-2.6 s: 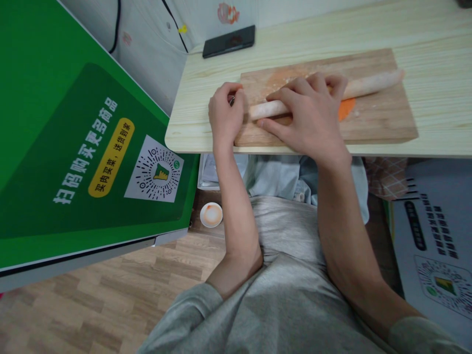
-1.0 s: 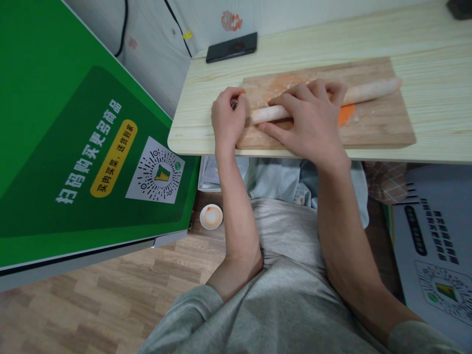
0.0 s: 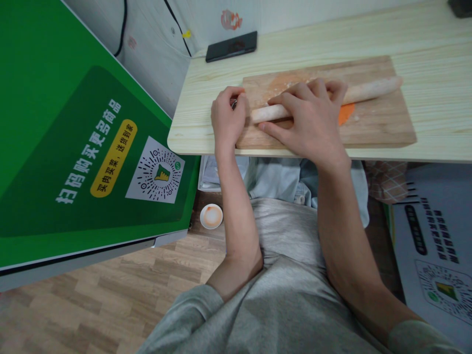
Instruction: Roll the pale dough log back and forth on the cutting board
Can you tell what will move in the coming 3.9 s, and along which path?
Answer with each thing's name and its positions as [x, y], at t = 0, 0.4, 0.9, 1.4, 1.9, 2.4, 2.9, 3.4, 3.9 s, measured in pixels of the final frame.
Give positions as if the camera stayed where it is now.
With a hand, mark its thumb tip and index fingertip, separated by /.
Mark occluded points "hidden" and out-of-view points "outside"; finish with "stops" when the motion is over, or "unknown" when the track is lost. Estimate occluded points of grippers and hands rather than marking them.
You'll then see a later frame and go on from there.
left hand: [247, 88]/[245, 94] [245, 89]/[245, 93] [247, 87]/[245, 93] [245, 89]/[246, 94] [244, 91]/[246, 93] [247, 88]/[245, 94] [241, 94]/[245, 94] stops
right hand: [258, 121]/[258, 108] [259, 123]/[257, 107] [258, 123]/[259, 108] [260, 124]/[257, 107] [258, 124]/[253, 109] [257, 124]/[253, 119] [257, 127]/[251, 112] [260, 123]/[256, 106] [260, 123]/[260, 105]

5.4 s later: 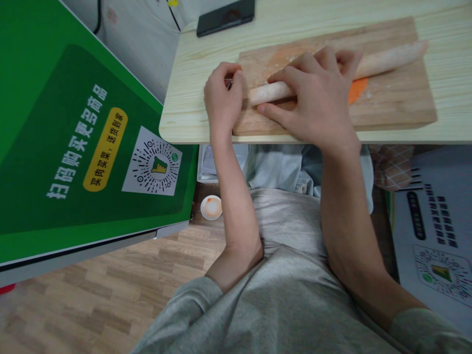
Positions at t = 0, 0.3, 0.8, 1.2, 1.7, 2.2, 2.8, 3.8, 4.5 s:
right hand: [258, 106]/[254, 86] [258, 103]/[258, 87] [257, 104]/[257, 90] [256, 103]/[255, 85] [257, 106]/[263, 87] [256, 107]/[265, 88] [256, 106]/[260, 86] [256, 105]/[266, 82] [254, 107]/[267, 83]

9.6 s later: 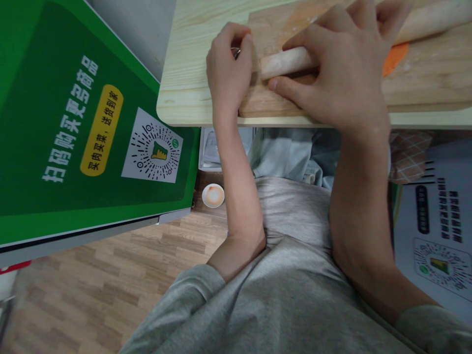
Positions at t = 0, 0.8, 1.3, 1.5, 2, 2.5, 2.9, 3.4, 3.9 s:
right hand: [264, 74]/[283, 49] [266, 81]/[282, 51] stops

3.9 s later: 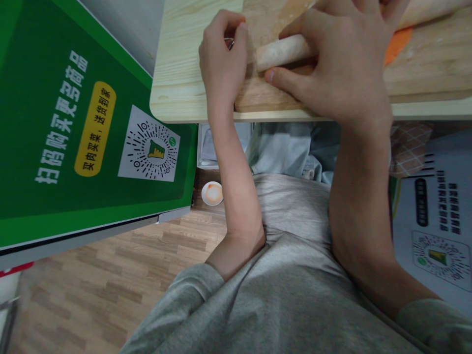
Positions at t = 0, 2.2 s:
pale wooden rolling pin: [367, 21] [290, 51]
left hand: [237, 33]/[247, 27] [233, 25]/[237, 39]
right hand: [260, 73]/[278, 41] [264, 68]/[298, 9]

